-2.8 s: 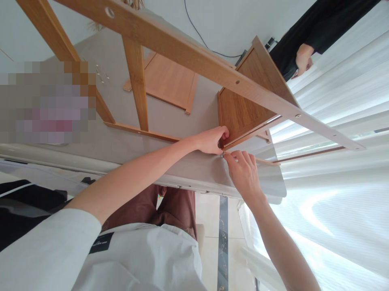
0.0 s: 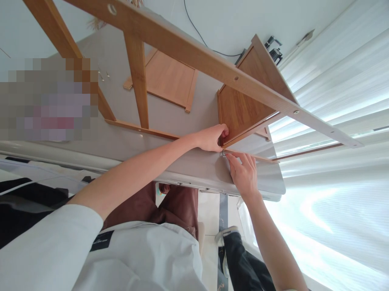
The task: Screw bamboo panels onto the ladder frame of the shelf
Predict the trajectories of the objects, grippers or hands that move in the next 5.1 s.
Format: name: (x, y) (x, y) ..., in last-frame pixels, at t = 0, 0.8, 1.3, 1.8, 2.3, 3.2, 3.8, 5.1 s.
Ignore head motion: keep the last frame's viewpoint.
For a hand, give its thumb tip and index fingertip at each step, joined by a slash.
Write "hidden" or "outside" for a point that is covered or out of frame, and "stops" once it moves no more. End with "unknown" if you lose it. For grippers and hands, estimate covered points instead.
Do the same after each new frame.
small metal hex key: (225, 154) (224, 154) (224, 154) (224, 154) (223, 153) (238, 159) (239, 160) (227, 155)
left hand: (221, 151)/(226, 138) (220, 151)/(226, 138) (220, 151)/(226, 138) (221, 151)/(226, 138) (221, 151)/(226, 138) (224, 152)/(221, 140) (224, 151)/(218, 149) (220, 153)/(222, 141)
right hand: (234, 161)/(226, 155) (235, 162)/(225, 155) (235, 162)/(225, 155) (233, 161)/(223, 154) (232, 162)/(224, 154) (239, 160)/(236, 156) (240, 160)/(236, 157) (233, 161)/(225, 157)

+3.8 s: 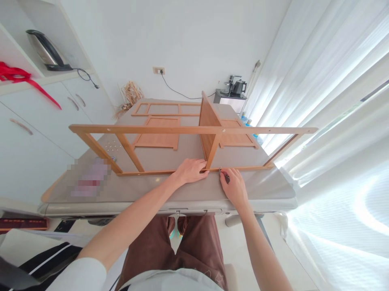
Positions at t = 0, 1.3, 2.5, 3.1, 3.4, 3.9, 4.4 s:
small metal hex key: (224, 175) (211, 173) stops
left hand: (208, 171)/(205, 171) (205, 173)/(205, 163) stops
right hand: (224, 174)/(220, 173) (218, 177)/(211, 175) stops

